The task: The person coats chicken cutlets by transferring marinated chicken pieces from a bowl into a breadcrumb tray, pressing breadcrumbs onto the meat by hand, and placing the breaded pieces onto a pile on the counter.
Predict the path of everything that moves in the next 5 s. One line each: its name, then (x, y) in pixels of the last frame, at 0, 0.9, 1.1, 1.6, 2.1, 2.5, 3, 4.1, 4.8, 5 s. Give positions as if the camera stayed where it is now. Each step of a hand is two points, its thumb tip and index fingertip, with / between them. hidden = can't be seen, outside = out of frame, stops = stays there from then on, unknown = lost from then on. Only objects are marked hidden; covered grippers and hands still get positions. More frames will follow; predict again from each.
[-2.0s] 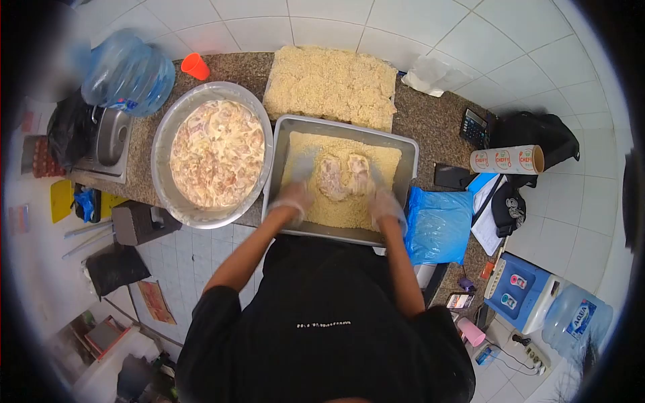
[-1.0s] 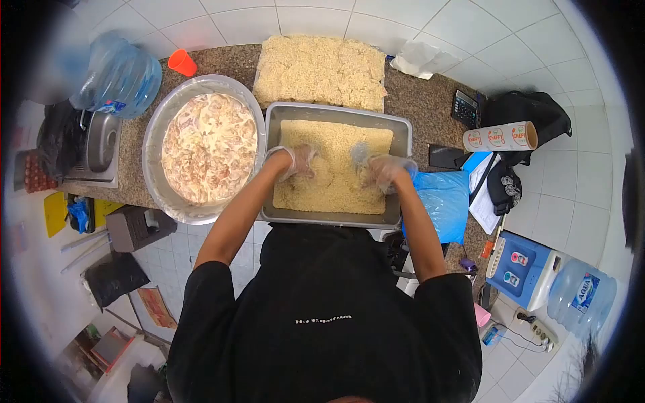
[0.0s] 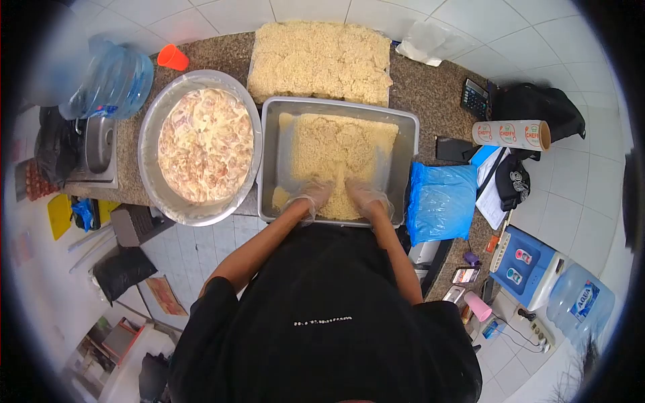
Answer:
chicken cutlet: (317, 143) (314, 151) (318, 151) (319, 148) (313, 150) (314, 150) (312, 163) (272, 26) (267, 37) hidden
chicken cutlet: (355, 146) (356, 155) (362, 161) (353, 151) (352, 151) (359, 152) (363, 167) (290, 21) (289, 30) hidden
left hand: (329, 185)/(320, 183) (316, 160)/(315, 142) (314, 165)/(317, 146) (327, 199)/(316, 191) (321, 149)/(322, 138) (325, 163)/(327, 138) (302, 176)/(307, 158) (262, 35)/(263, 18) (280, 37)/(271, 23) (292, 44)/(284, 36)
right hand: (343, 189)/(343, 185) (355, 164)/(355, 152) (363, 169)/(365, 154) (352, 187)/(357, 193) (342, 148)/(344, 144) (345, 151)/(349, 135) (370, 179)/(368, 161) (297, 24)/(300, 11) (282, 36)/(285, 17) (294, 51)/(294, 31)

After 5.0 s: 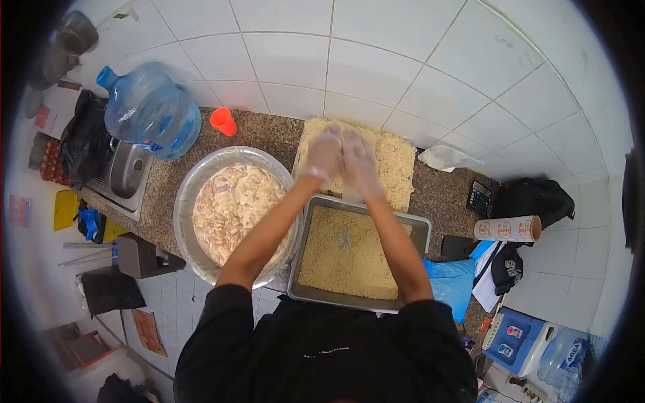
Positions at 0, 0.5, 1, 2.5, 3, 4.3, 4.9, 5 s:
chicken cutlet: hidden hidden hidden (233, 223) (287, 260) (345, 233) (352, 243) (352, 235)
chicken cutlet: hidden hidden hidden (267, 206) (326, 253) (374, 237) (383, 242) (378, 240)
left hand: (343, 152)/(337, 142) (345, 281)/(337, 263) (280, 259)/(279, 250) (234, 228)/(226, 220) (286, 270)/(278, 261) (355, 248)/(354, 232) (349, 261)/(359, 244) (341, 259)/(343, 247)
right hand: (344, 159)/(346, 140) (369, 279)/(379, 273) (345, 242)/(351, 235) (258, 205)/(258, 203) (330, 271)/(329, 260) (366, 247)/(369, 238) (385, 272)/(388, 260) (390, 267)/(392, 260)

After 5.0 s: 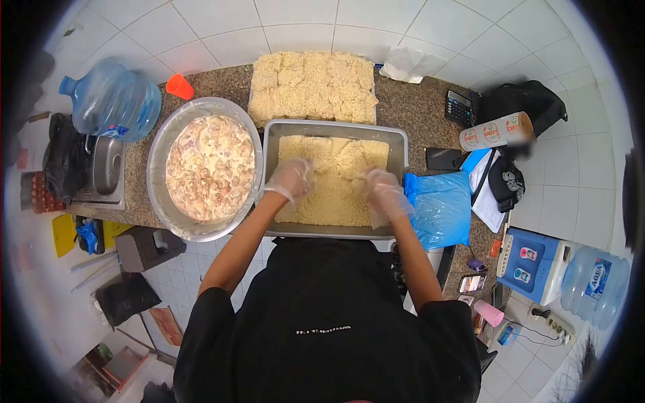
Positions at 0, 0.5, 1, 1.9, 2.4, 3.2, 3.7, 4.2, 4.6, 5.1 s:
chicken cutlet: (319, 155) (319, 155) (315, 159) (319, 167) (316, 165) (321, 180) (315, 175) (308, 69) (315, 54) (315, 64)
left hand: (308, 180)/(309, 168) (332, 190)/(325, 185) (327, 176)/(326, 160) (309, 205)/(305, 196) (296, 184)/(289, 178) (290, 186)/(284, 177) (290, 185)/(287, 176) (294, 182)/(293, 173) (293, 186)/(289, 176) (298, 159)/(294, 146)
right hand: (368, 183)/(369, 176) (350, 188)/(349, 191) (342, 176)/(342, 164) (360, 201)/(366, 194) (305, 175)/(309, 172) (318, 171)/(329, 161) (327, 187)/(324, 165) (310, 75)/(316, 62) (309, 55)/(315, 48) (300, 61)/(305, 52)

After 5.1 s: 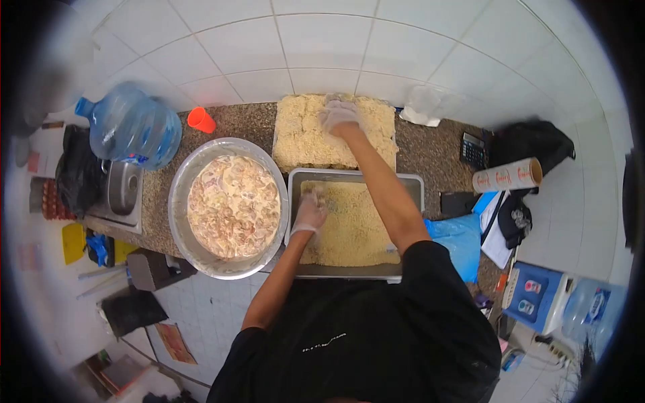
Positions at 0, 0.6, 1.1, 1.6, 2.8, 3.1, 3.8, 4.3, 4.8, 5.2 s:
chicken cutlet: (371, 206) (371, 206) (362, 203) (363, 224) (359, 214) (364, 218) (368, 212) (359, 108) (355, 113) hidden
left hand: (321, 206)/(317, 192) (359, 247)/(351, 234) (328, 226)/(322, 212) (328, 227)/(328, 217) (325, 236)/(320, 226) (330, 230)/(329, 218) (325, 227)/(329, 216) (320, 226)/(318, 216) (326, 208)/(325, 200) (336, 206)/(333, 199)
right hand: (326, 109)/(331, 99) (374, 251)/(375, 252) (347, 217)/(347, 206) (373, 234)/(371, 217) (343, 216)/(347, 200) (355, 218)/(351, 201) (381, 214)/(380, 198) (362, 102)/(359, 92) (364, 101)/(352, 98) (362, 211)/(368, 208)

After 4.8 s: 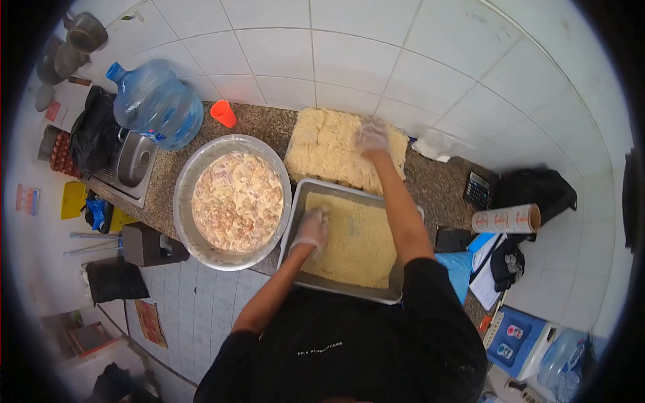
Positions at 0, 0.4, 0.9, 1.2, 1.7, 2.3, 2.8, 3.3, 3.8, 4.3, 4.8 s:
chicken cutlet: hidden hidden hidden hidden (252, 208) (236, 216) (333, 235) (333, 235) (323, 223) (320, 234) (332, 228)
chicken cutlet: hidden hidden hidden hidden (267, 189) (261, 213) (352, 241) stops
left hand: (326, 220)/(326, 213) (335, 221)/(334, 214) (343, 250)/(337, 239) (284, 249)/(289, 239) (246, 212)/(245, 210) (233, 218)/(225, 211) (331, 216)/(332, 203) (322, 261)/(317, 253) (304, 250)/(302, 232) (306, 254)/(303, 243) (322, 250)/(321, 240)
right hand: (380, 125)/(369, 121) (359, 230)/(365, 228) (360, 247)/(366, 251) (346, 225)/(346, 220) (268, 187)/(270, 181) (273, 206)/(285, 201) (372, 215)/(373, 213) (338, 249)/(337, 249) (315, 232)/(312, 212) (326, 237)/(322, 225) (335, 242)/(337, 237)

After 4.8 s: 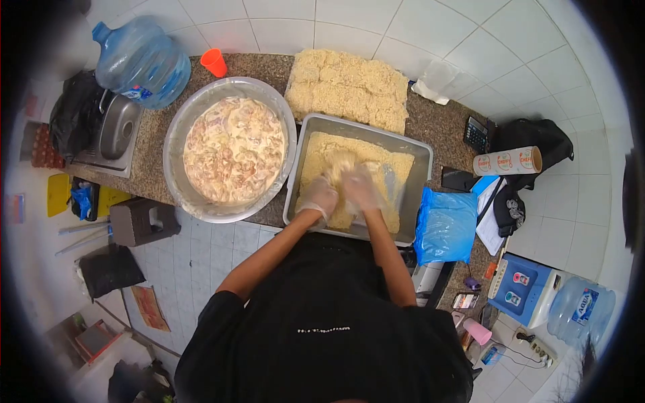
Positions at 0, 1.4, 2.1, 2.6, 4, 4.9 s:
chicken cutlet: (341, 165) (341, 165) (335, 160) (343, 172) (397, 74) hidden
left hand: (332, 188)/(329, 179) (320, 182)/(312, 164) (314, 189)/(308, 169) (314, 187)/(309, 171) (321, 181)/(315, 168) (372, 199)/(368, 185)
right hand: (343, 181)/(345, 176) (344, 195)/(345, 184) (322, 162)/(327, 160) (343, 179)/(345, 167) (398, 70)/(405, 59) (381, 206)/(383, 206)

